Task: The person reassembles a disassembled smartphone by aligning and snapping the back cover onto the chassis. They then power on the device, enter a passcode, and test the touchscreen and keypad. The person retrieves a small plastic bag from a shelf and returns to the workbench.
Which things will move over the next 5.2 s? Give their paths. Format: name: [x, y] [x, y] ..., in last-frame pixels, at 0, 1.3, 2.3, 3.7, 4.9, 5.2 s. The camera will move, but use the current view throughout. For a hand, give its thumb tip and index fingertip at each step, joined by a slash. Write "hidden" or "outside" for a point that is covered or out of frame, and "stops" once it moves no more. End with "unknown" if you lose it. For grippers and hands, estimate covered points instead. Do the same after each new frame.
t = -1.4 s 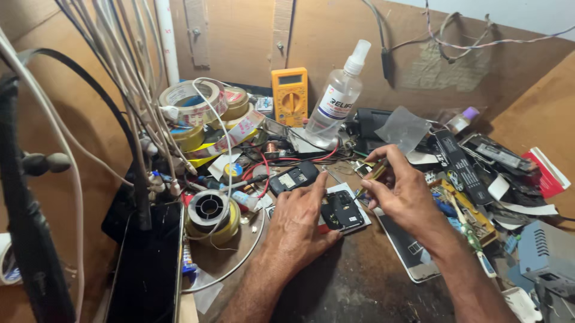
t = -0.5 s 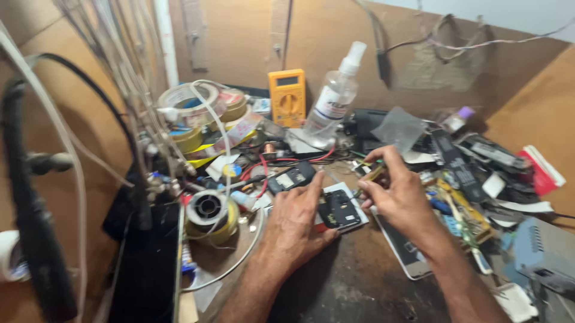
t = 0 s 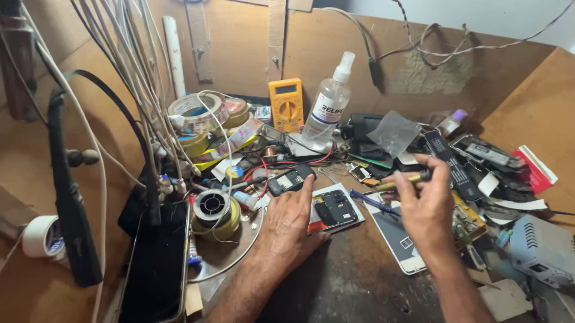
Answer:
black smartphone with exposed battery: [329, 212] [350, 200] [344, 198] [332, 195] [326, 193] [327, 193]
yellow screwdriver with black cap: [402, 181] [399, 213] [382, 199] [437, 214] [436, 247] [424, 228]
left hand: [325, 239]/[307, 175] [312, 167]/[321, 180] [316, 189]/[338, 199] [315, 194]/[328, 191] [311, 191]/[323, 184] [315, 191]/[323, 180]
right hand: [397, 175]/[412, 160] [378, 186]/[387, 191] [360, 175]/[365, 181] [424, 226]/[425, 228] [427, 242]/[441, 241] [411, 223]/[421, 230]

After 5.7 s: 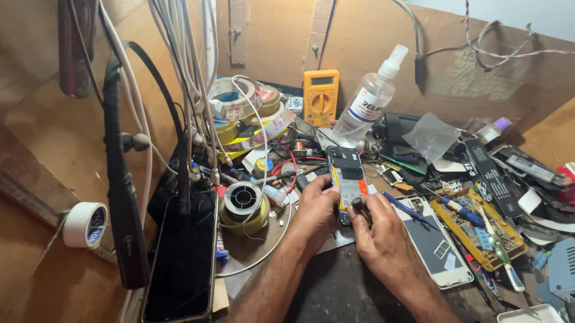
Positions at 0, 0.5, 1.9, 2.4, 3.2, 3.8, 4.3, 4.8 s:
black smartphone with exposed battery: [349, 182] [349, 182] [360, 179] [340, 161] [329, 155] [329, 157] [329, 157] [354, 184]
yellow screwdriver with black cap: [363, 213] [356, 212] [397, 228] [371, 223] [356, 212] [355, 213] [355, 216] [380, 209]
left hand: [340, 186]/[344, 176] [339, 185]/[344, 177] [349, 181]/[358, 175] [328, 164]/[336, 154] [315, 159]/[322, 152] [317, 160]/[324, 154] [316, 161]/[324, 153] [348, 188]/[350, 181]
right hand: [351, 211]/[358, 207] [347, 213]/[352, 207] [377, 218]/[378, 217] [357, 222]/[362, 216] [344, 216]/[348, 207] [341, 219]/[345, 210] [343, 219]/[351, 216] [368, 207]/[375, 204]

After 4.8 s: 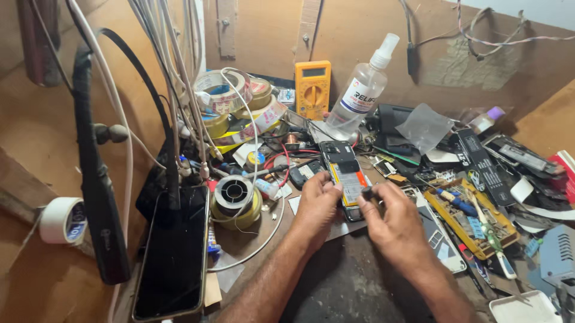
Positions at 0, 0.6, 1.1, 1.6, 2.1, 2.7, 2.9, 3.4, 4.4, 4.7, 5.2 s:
yellow screwdriver with black cap: [373, 202] [363, 206] [371, 207] [387, 204] [376, 209] [385, 242] [395, 239] [382, 247] [371, 200] [365, 200] [363, 200]
right hand: [361, 201]/[368, 197] [354, 209]/[359, 200] [354, 206]/[354, 201] [369, 204]/[369, 201] [355, 210]/[364, 206] [364, 245]/[379, 243] [373, 241]/[379, 241] [364, 250]/[374, 240] [356, 199]/[362, 200] [352, 199]/[356, 197] [348, 199]/[353, 198]

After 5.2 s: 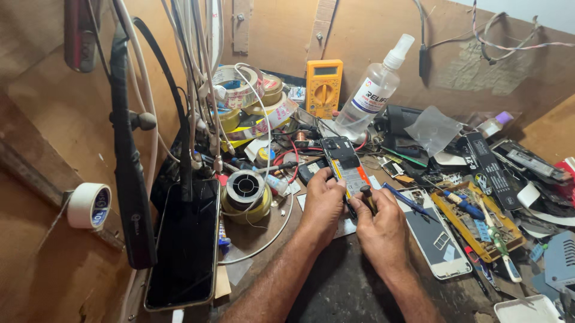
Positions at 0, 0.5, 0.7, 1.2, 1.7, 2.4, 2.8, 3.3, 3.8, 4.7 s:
yellow screwdriver with black cap: [369, 201] [371, 200] [372, 200] [370, 199] [370, 199] [402, 186] [417, 194] [400, 196] [390, 198] [385, 196]
right hand: [354, 199]/[359, 198] [353, 200]/[358, 198] [355, 202]/[360, 200] [357, 199]/[362, 198] [355, 199]/[361, 199] [394, 185]/[382, 189] [409, 191]/[414, 182] [388, 197]/[420, 166] [379, 201]/[407, 170] [374, 199]/[394, 172]

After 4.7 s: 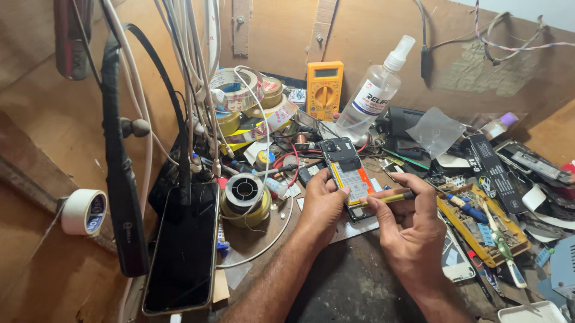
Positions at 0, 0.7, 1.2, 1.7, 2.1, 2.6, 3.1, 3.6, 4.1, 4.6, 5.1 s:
yellow screwdriver with black cap: [386, 199] [385, 190] [386, 190] [383, 191] [382, 189] [384, 187] [381, 186] stops
right hand: [375, 202]/[395, 175] [372, 195]/[390, 171] [373, 192]/[388, 178] [369, 195]/[385, 173] [369, 195]/[380, 170] [367, 193]/[383, 172] [365, 193]/[377, 173] [363, 193]/[380, 171] [365, 195]/[380, 180] [363, 192]/[376, 176] [363, 191]/[381, 179]

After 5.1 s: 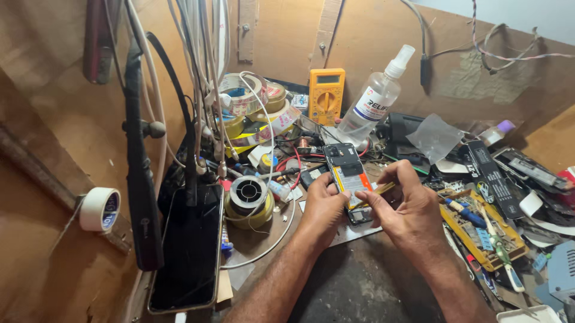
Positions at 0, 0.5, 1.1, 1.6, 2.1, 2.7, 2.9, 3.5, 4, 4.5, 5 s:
black smartphone with exposed battery: [350, 182] [351, 181] [352, 182] [354, 179] [356, 176] [363, 179] [362, 173] [363, 185] stops
yellow screwdriver with black cap: [379, 191] [379, 193] [396, 195] [484, 240] [473, 249] [472, 255] stops
left hand: [349, 193]/[349, 175] [349, 192]/[349, 173] [348, 192]/[347, 173] [346, 183]/[349, 171] [329, 165]/[347, 163] [337, 165]/[361, 170] [357, 176]/[369, 171] [377, 189]/[367, 183] [379, 192]/[368, 178] stops
right hand: [363, 196]/[382, 184] [361, 198]/[384, 185] [381, 187]/[399, 179] [482, 237]/[487, 236] [467, 250]/[479, 246] [357, 214]/[386, 186] [380, 209]/[392, 186] [392, 200]/[383, 190] [373, 175]/[372, 176] stops

